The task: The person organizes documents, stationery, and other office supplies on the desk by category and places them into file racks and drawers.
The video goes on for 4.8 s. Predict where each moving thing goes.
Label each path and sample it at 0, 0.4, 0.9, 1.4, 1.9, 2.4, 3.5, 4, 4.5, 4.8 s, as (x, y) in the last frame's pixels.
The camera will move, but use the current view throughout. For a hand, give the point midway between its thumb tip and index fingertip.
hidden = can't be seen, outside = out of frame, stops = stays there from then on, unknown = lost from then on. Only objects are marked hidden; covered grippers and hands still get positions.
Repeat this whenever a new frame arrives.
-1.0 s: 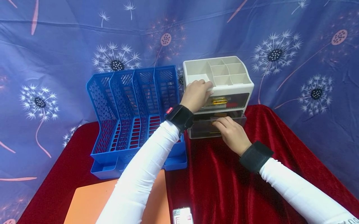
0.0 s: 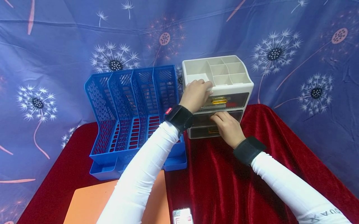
smoky transparent drawer with gold handle: (212, 132) (212, 132) (212, 132) (212, 132) (212, 132) (213, 131) (213, 132) (215, 135) (216, 139) (217, 141)
right hand: (220, 120) (219, 119) (218, 120) (218, 121) (215, 131) (217, 132) (217, 133) (219, 138) (221, 144) (222, 147)

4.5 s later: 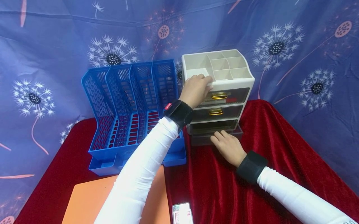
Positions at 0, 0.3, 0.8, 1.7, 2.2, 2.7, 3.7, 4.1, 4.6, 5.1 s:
smoky transparent drawer with gold handle: (216, 136) (216, 137) (217, 140) (219, 143) stops
right hand: (220, 140) (221, 143) (223, 148) (226, 154) (225, 154) (225, 153) (202, 173) (184, 205) outside outside

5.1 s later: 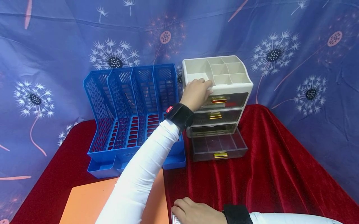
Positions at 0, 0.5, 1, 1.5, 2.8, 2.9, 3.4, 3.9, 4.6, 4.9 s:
small clear box of colored pins: (178, 219) (178, 218) (179, 218) (186, 212) (210, 151) (211, 149) (210, 138) (212, 138) (213, 142) (215, 143)
right hand: outside outside outside (184, 221) (209, 151) (210, 149) (211, 138) (215, 138) (216, 142) (218, 141)

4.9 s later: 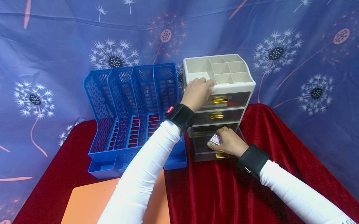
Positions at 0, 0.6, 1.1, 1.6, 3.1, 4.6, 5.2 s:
right hand: (219, 141) (219, 142) (219, 144) (219, 144) (219, 154) (225, 158) (224, 155)

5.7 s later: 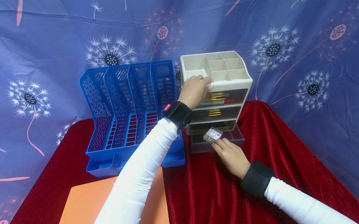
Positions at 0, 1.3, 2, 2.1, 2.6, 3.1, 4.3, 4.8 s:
smoky transparent drawer with gold handle: (217, 140) (213, 132) (211, 129) stops
right hand: (219, 149) (216, 134) (215, 130) (215, 129) (214, 128) (214, 128) (214, 128) (213, 131)

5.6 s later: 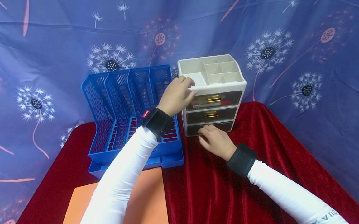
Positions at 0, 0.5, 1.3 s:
left hand: (199, 88) (181, 99) (148, 133)
right hand: (203, 137) (204, 142) (203, 152)

